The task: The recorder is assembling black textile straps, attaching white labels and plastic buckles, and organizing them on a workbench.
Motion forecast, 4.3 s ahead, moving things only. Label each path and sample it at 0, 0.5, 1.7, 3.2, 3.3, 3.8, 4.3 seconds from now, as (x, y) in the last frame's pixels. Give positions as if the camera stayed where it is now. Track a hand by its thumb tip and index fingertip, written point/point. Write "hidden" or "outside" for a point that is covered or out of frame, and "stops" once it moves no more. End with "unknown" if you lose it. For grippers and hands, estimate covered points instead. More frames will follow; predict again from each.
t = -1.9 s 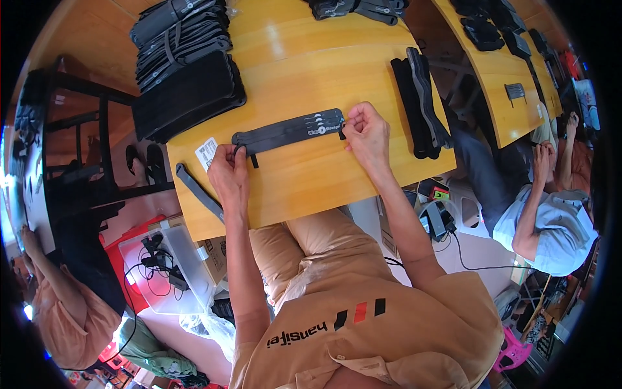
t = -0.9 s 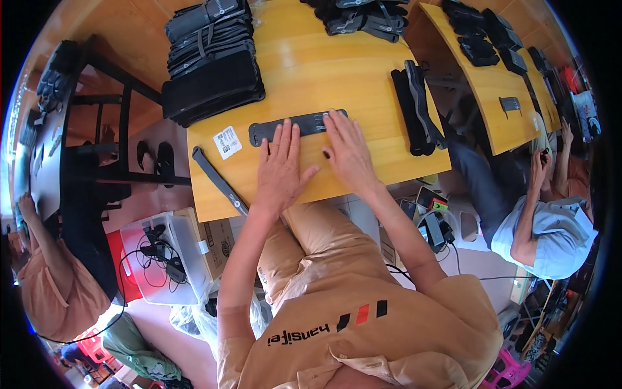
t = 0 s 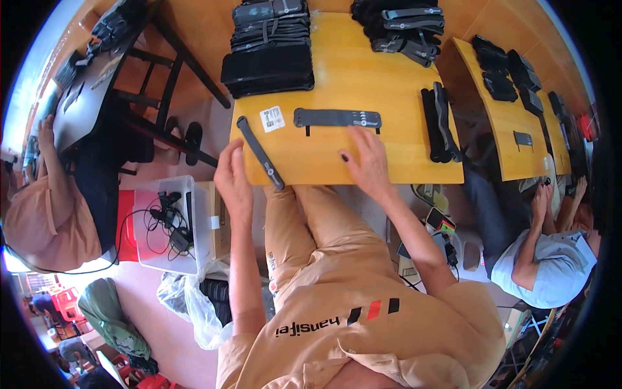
stack of dark hook-and-loop straps: (259, 153) (257, 158) (277, 162) (294, 164) (292, 160) (278, 158) (286, 174)
left hand: (248, 152)/(239, 140) (259, 199)/(269, 196) (311, 190)/(303, 181) (326, 196)/(319, 205) (323, 198)/(319, 207) (303, 201)/(311, 205) (300, 206)/(305, 219)
right hand: (341, 156)/(351, 128) (280, 190)/(276, 174) (331, 202)/(326, 193) (336, 197)/(332, 194) (332, 197)/(327, 194) (313, 200)/(312, 196) (312, 209)/(317, 201)

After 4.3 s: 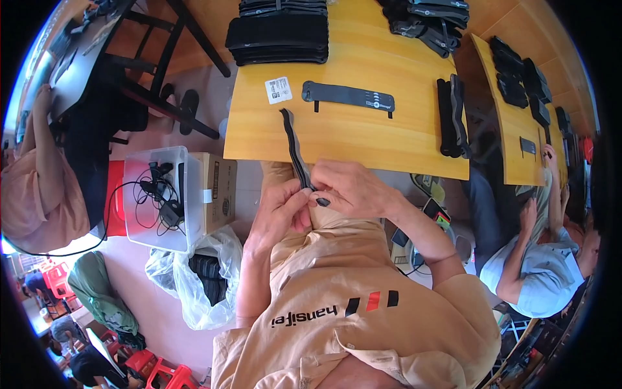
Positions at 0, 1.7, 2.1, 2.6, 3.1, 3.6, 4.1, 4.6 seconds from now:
stack of dark hook-and-loop straps: (294, 151) (269, 221) (208, 248) (218, 134) (254, 114) stops
dark strap with white logo: hidden (349, 181) (396, 149) (386, 203) (373, 180) (359, 162) (349, 117) (344, 111)
left hand: (306, 187)/(310, 201) (240, 234)/(230, 254) (152, 269)/(157, 289) (212, 176)/(227, 191) (259, 157)/(267, 169) (329, 169)/(327, 169) (308, 112)/(308, 116) (306, 106)/(302, 108)
right hand: (319, 192)/(325, 183) (376, 175)/(370, 178) (439, 142)/(443, 162) (412, 173)/(405, 181) (399, 194)/(391, 193) (399, 161)/(396, 153) (397, 125)/(395, 124) (391, 120)/(392, 116)

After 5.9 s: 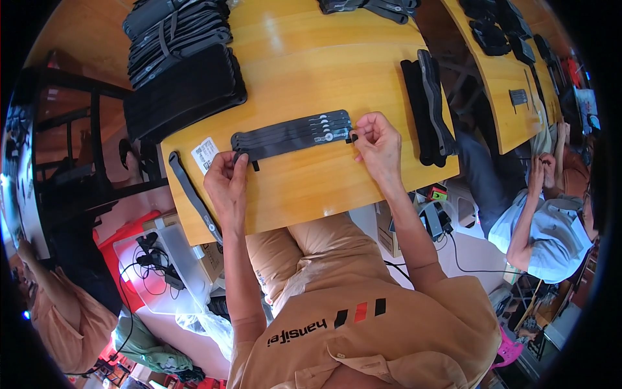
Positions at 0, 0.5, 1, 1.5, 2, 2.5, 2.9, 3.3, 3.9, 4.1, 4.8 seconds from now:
stack of dark hook-and-loop straps: (192, 195) (192, 195) (192, 195) (192, 195) (192, 195) (192, 195) (192, 195) (192, 195) (198, 195) (214, 206) (222, 233)
left hand: (244, 157)/(241, 160) (243, 154)/(241, 157) (242, 152)/(238, 156) (243, 154)/(237, 159) (241, 152)/(234, 156) (238, 158)/(221, 150) (297, 165)/(266, 130) (277, 157)/(240, 133) (220, 257)/(227, 249) (231, 248)/(242, 238) (270, 250)/(267, 233)
right hand: (354, 134)/(358, 127) (354, 133)/(358, 127) (354, 132)/(358, 128) (353, 132)/(357, 128) (351, 130)/(355, 126) (358, 131)/(359, 124) (313, 162)/(320, 122) (324, 145)/(333, 109) (238, 230)/(215, 222) (246, 238)/(228, 233) (299, 257)/(292, 255)

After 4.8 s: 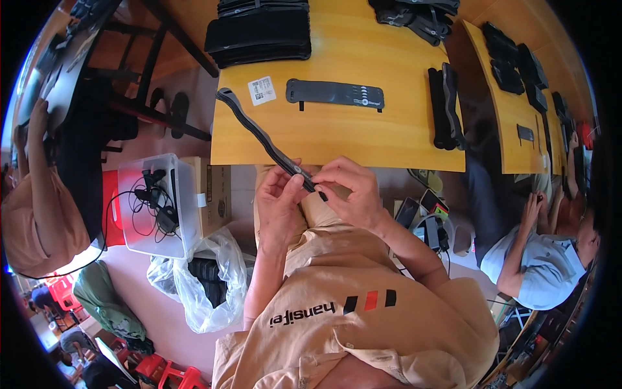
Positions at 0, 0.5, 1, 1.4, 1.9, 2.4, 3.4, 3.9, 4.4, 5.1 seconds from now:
stack of dark hook-and-loop straps: (262, 138) (263, 138) (259, 144) (257, 147) (260, 142) (260, 143) (273, 148) (278, 146) (283, 191) (245, 226)
left hand: (296, 174)/(296, 161) (300, 178)/(294, 163) (296, 175)/(293, 165) (289, 175)/(288, 165) (297, 175)/(292, 164) (298, 175)/(295, 165) (299, 184)/(295, 195) (289, 186)/(293, 196) (282, 222)/(290, 235) (188, 238)/(183, 260)
right hand: (322, 187)/(319, 178) (324, 190)/(319, 181) (319, 186)/(316, 181) (323, 185)/(319, 180) (320, 192)/(317, 183) (323, 185)/(318, 181) (307, 187)/(306, 182) (301, 190)/(306, 184) (298, 220)/(301, 223) (383, 152)/(384, 165)

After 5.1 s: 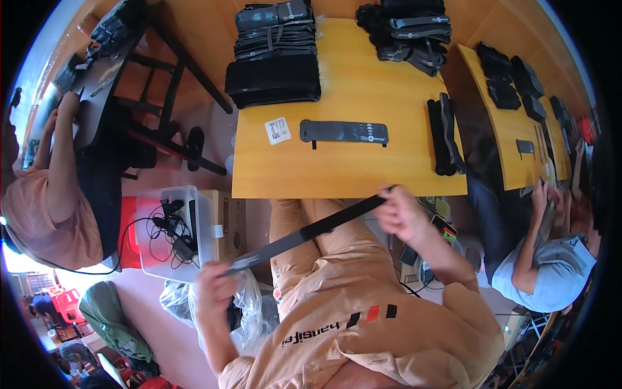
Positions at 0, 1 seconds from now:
stack of dark hook-and-loop straps: (264, 253) (272, 162)
dark strap with white logo: (345, 214) (362, 226)
left hand: (210, 263)/(204, 284) (267, 200)/(281, 208)
right hand: (388, 183)/(390, 194) (391, 216)/(388, 212)

